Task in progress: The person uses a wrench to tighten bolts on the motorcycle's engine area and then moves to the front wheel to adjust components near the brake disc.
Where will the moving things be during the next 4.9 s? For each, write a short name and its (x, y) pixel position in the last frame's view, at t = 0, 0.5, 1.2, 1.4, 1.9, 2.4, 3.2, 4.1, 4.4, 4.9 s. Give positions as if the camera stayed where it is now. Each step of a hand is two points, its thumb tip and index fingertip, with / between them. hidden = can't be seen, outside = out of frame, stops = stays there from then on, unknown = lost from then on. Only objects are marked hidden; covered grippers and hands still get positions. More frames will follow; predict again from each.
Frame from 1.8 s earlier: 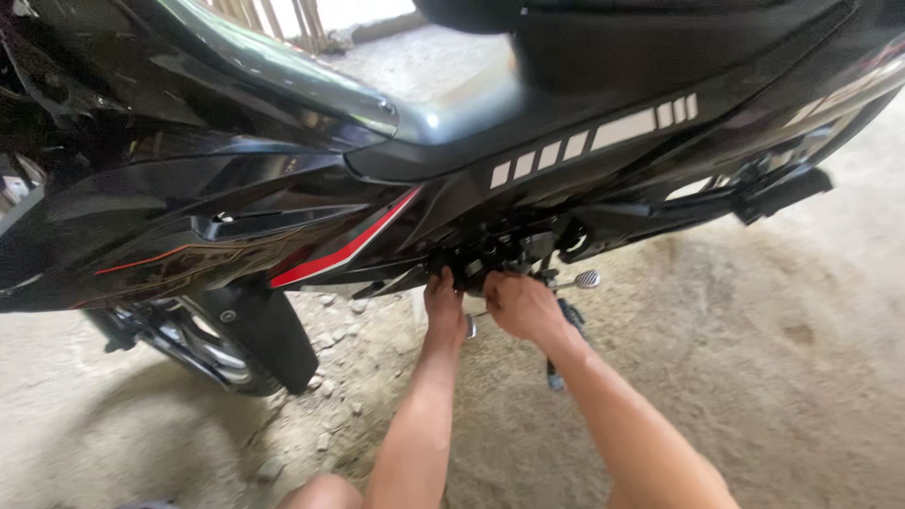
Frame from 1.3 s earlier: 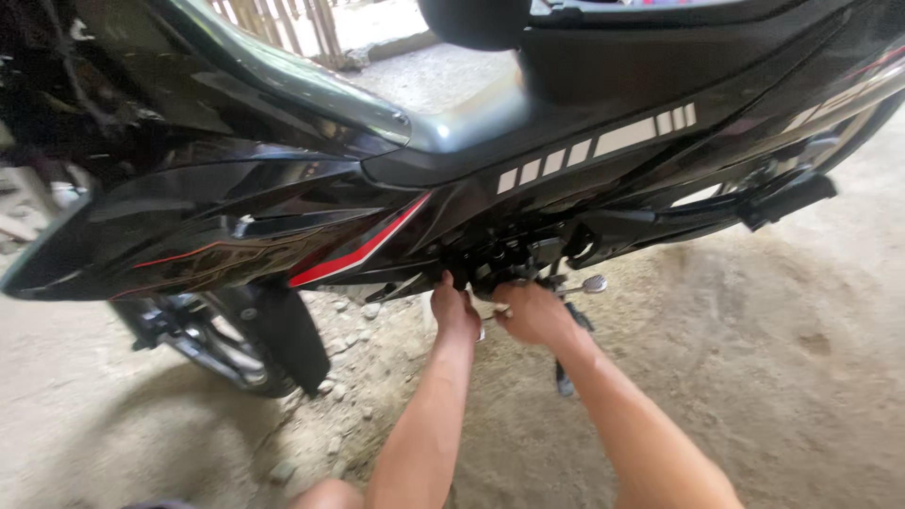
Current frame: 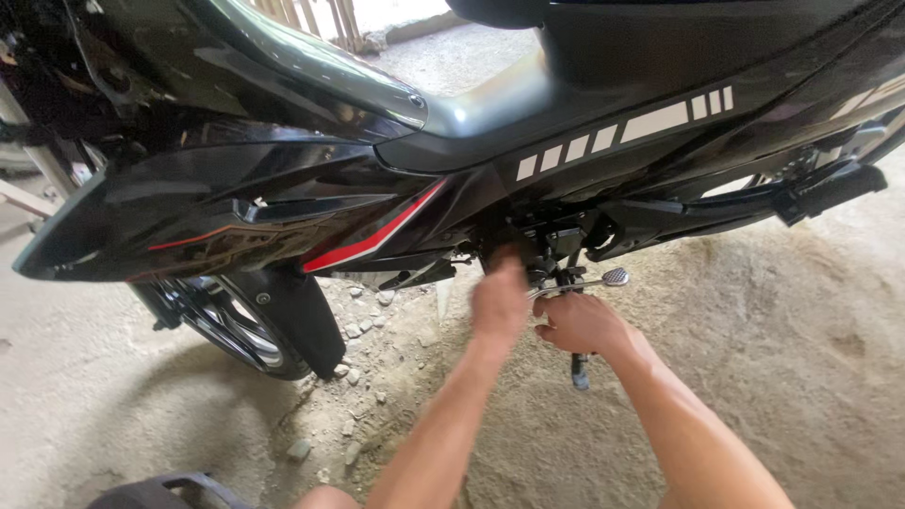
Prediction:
dark cleaning cloth: (499, 238) (520, 228) (499, 237) (456, 263) (490, 257) (476, 271) (486, 279) (517, 261) (546, 241) (594, 255)
left hand: (515, 273)/(515, 277) (527, 280)/(515, 239) (496, 279)/(488, 268) (466, 270)/(458, 271) (501, 285)/(490, 268) (473, 268)/(477, 270) (484, 274)/(489, 276) (513, 252)/(514, 257) (528, 240)/(525, 246) (511, 311)/(513, 299)
right hand: (540, 331)/(540, 312) (547, 323)/(538, 294) (556, 315)/(553, 302) (564, 318)/(558, 302) (555, 299)/(545, 289) (554, 302)/(549, 295) (560, 289)/(561, 282) (548, 289)/(551, 291) (545, 288)/(554, 286) (604, 259)/(611, 248)

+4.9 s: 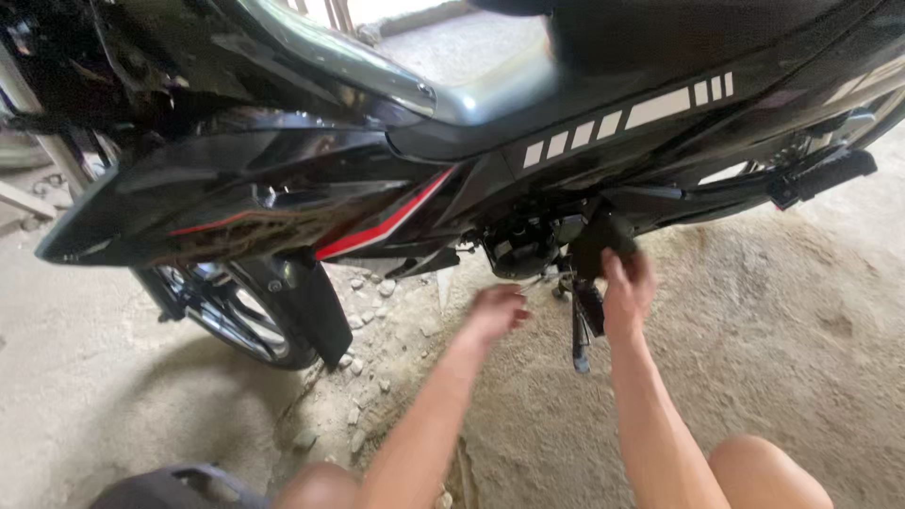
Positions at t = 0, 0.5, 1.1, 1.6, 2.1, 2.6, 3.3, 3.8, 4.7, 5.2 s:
dark cleaning cloth: (601, 243) (498, 271) (500, 251) (508, 254) (535, 252) (544, 235) (576, 239) (599, 231) (565, 264) (559, 271)
left hand: (521, 302)/(521, 290) (497, 321)/(504, 296) (486, 322)/(493, 288) (491, 317)/(495, 290) (503, 308)/(496, 256) (511, 267)/(501, 253) (513, 259)/(502, 247) (517, 259)/(501, 244) (511, 259)/(497, 241) (512, 256)/(495, 238)
right hand: (612, 247)/(618, 236) (506, 297)/(506, 278) (513, 276)/(509, 257) (519, 275)/(512, 251) (542, 276)/(548, 255) (545, 266)/(542, 237) (571, 257)/(571, 236) (602, 240)/(603, 227) (575, 274)/(565, 274) (566, 275)/(553, 264)

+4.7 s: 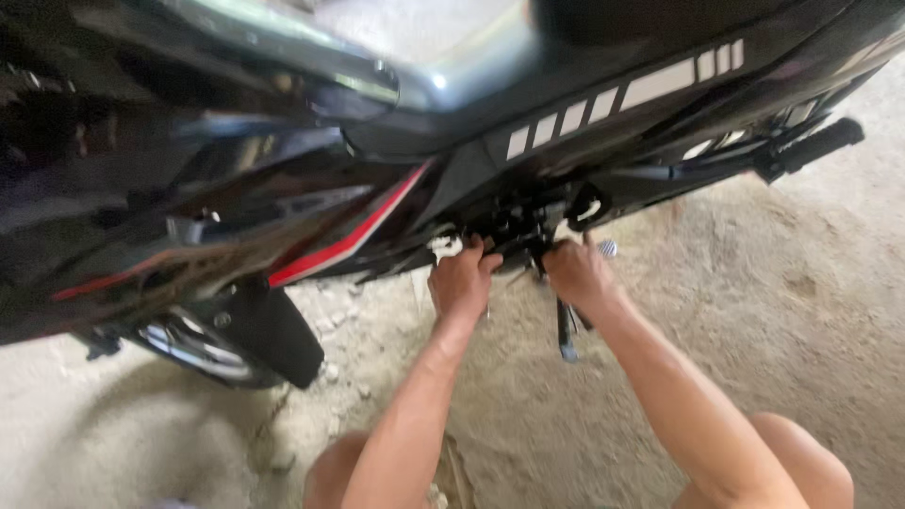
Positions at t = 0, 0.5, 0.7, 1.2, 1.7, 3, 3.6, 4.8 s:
dark cleaning cloth: (549, 256) (543, 264) (549, 256) (498, 300) (551, 268) hidden (579, 205) (597, 237)
left hand: (494, 259)/(476, 239) (494, 256)/(474, 238) (497, 256)/(477, 240) (496, 254)/(476, 238) (499, 256)/(477, 236) (497, 259)/(478, 245) (501, 258)/(483, 247) (621, 280)/(626, 276)
right hand: (560, 266)/(549, 266) (550, 267)/(536, 256) (552, 276)/(538, 266) (502, 313)/(510, 292) (557, 277)/(563, 269) (555, 219)/(551, 216) (597, 207)/(592, 202) (605, 250)/(597, 246)

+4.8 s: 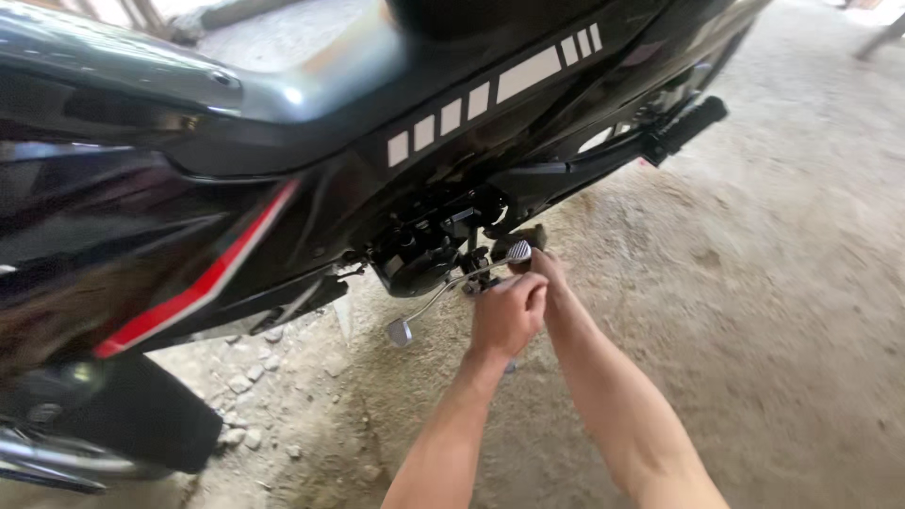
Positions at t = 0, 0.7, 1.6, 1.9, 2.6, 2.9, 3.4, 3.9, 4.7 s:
dark cleaning cloth: (520, 243) (490, 249) (466, 262) (465, 260) (484, 270) (517, 293) (532, 309) (459, 294) (459, 265)
left hand: (541, 285)/(545, 281) (554, 263)/(550, 270) (554, 268)/(548, 271) (555, 275)/(550, 272) (466, 332)/(474, 327) (459, 351)/(465, 347) (510, 316)/(509, 316) (454, 287)/(439, 285) (459, 287)/(450, 275)
right hand: (530, 255)/(523, 252) (495, 232)/(486, 230) (476, 250)/(470, 258) (469, 239)/(461, 254) (476, 252)/(472, 257) (504, 272)/(505, 275) (527, 293)/(509, 278) (504, 245)/(496, 244) (498, 263)/(478, 240)

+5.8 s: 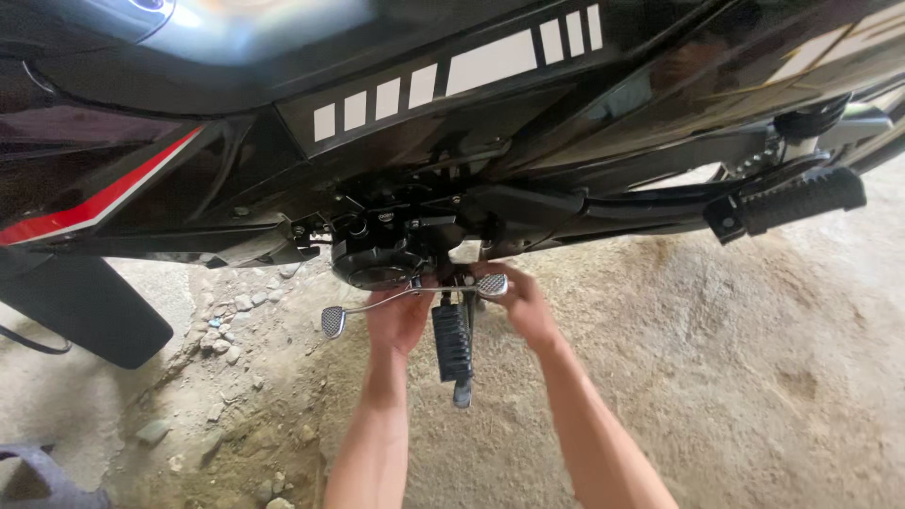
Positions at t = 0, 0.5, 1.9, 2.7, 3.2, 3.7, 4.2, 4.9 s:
dark cleaning cloth: hidden hidden (446, 261) hidden hidden hidden (448, 277) (432, 321)
left hand: (388, 272)/(404, 261) (405, 266)/(416, 257) (441, 270)/(446, 268) (439, 272)/(442, 269) (430, 293)/(440, 289) (443, 273)/(448, 272) (437, 292)/(440, 280) (417, 308)/(433, 324)
right hand: (497, 293)/(478, 267) (509, 288)/(502, 271) (460, 270)/(459, 247) (446, 268)/(451, 259) (454, 276)/(449, 267) (471, 292)/(457, 249) (455, 292)/(453, 269) (466, 309)/(457, 291)

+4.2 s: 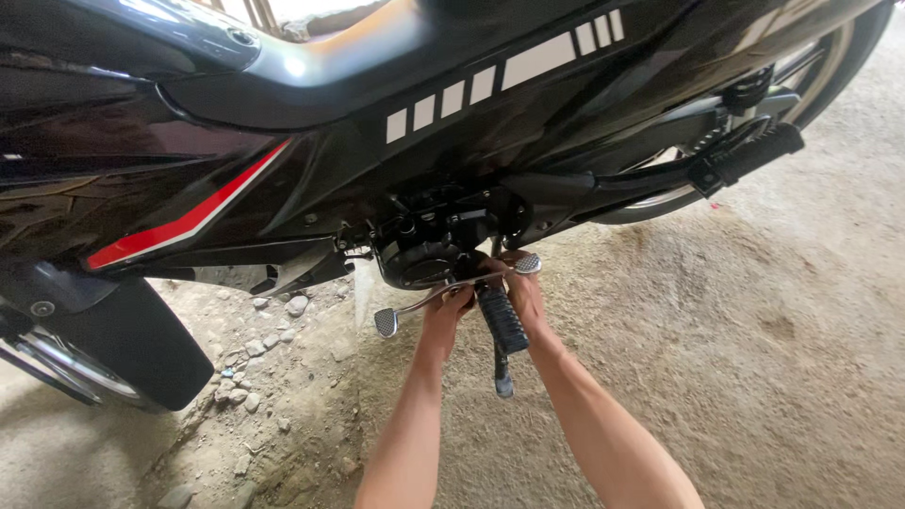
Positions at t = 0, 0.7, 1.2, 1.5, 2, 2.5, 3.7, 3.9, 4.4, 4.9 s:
dark cleaning cloth: (477, 271) (475, 309) (480, 305) (479, 307) (476, 299) (473, 287) (473, 318) (468, 320) (540, 283) (516, 287)
left hand: (466, 289)/(464, 280) (464, 296)/(480, 309) (477, 309)/(474, 290) (479, 306)/(483, 293) (467, 301)/(476, 303) (446, 281)/(452, 274) (464, 326)/(460, 322) (463, 333)/(464, 326) (508, 350)/(503, 364) (502, 352)/(503, 367)
right hand: (489, 281)/(485, 260) (502, 295)/(489, 281) (511, 291)/(501, 283) (503, 287)/(493, 280) (493, 287)/(487, 287) (506, 288)/(497, 281) (505, 341)/(507, 319) (525, 314)/(521, 307) (535, 282)/(550, 268) (516, 279)/(528, 266)

